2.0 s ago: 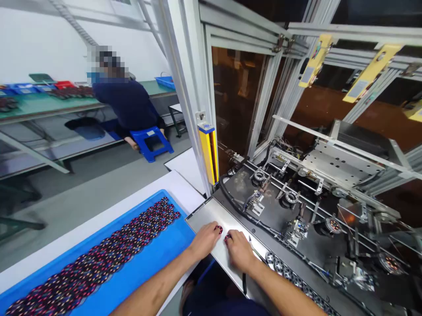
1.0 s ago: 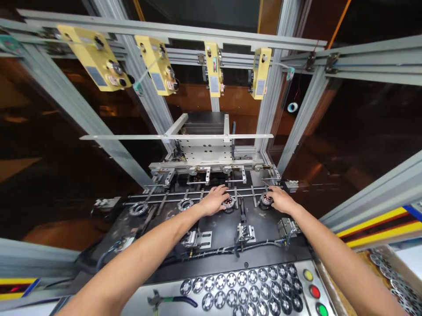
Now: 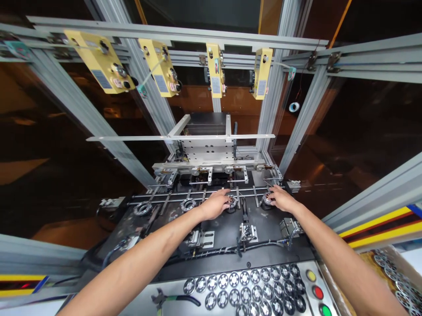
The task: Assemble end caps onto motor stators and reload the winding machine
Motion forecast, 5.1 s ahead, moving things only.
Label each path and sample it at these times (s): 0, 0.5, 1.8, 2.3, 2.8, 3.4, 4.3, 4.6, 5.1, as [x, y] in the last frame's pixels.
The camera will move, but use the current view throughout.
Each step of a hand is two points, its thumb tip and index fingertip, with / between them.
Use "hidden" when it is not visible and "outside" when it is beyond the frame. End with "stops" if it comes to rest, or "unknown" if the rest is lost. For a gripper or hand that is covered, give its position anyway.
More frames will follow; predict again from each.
copper wound stator: [230, 200] [210, 239] outside stops
copper wound stator: [269, 198] [270, 199] outside stops
black unwound stator: hidden hidden hidden [205, 312] outside hidden [80, 263] [133, 206] [139, 206]
left hand: [230, 206]/[230, 205] [204, 246]/[205, 243] outside outside outside unknown
right hand: [267, 202]/[266, 197] [268, 201]/[268, 198] outside outside outside unknown

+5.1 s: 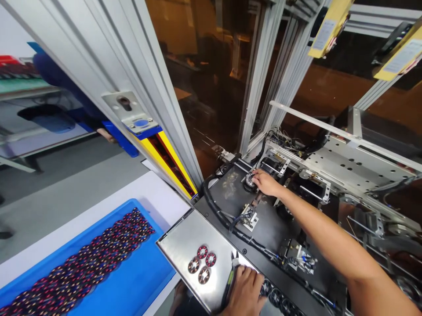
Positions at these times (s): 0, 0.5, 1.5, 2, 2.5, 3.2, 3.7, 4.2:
black unwound stator: hidden [265, 284] hidden hidden outside [291, 209] stops
black unwound stator: hidden hidden hidden hidden hidden [272, 298] [272, 308] [238, 294]
left hand: [268, 302]/[263, 283] [269, 300]/[266, 287] outside outside outside outside/[275, 305] outside/[276, 304] [237, 309]/[231, 292]

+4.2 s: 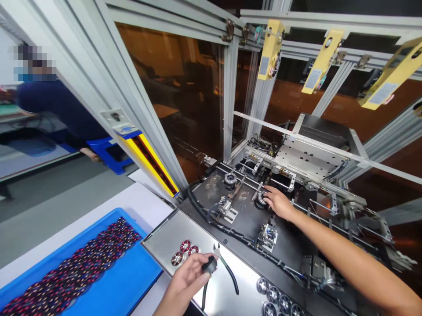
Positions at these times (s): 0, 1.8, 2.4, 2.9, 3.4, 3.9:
black unwound stator: [210, 264] outside [303, 223] stops
black unwound stator: [269, 310] [269, 310] [269, 310] outside outside [238, 312]
left hand: [206, 272]/[204, 265] outside outside outside unknown
right hand: [262, 202]/[260, 195] outside [306, 226]/[303, 220] [302, 226]/[298, 219] [301, 226]/[298, 219] [307, 232]/[304, 221]

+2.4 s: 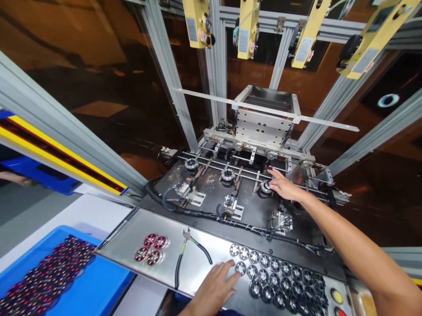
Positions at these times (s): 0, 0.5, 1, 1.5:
black unwound stator: [241, 269] [235, 274] [216, 272] [181, 269]
left hand: [228, 291]/[240, 275] [235, 281]/[236, 278] unknown

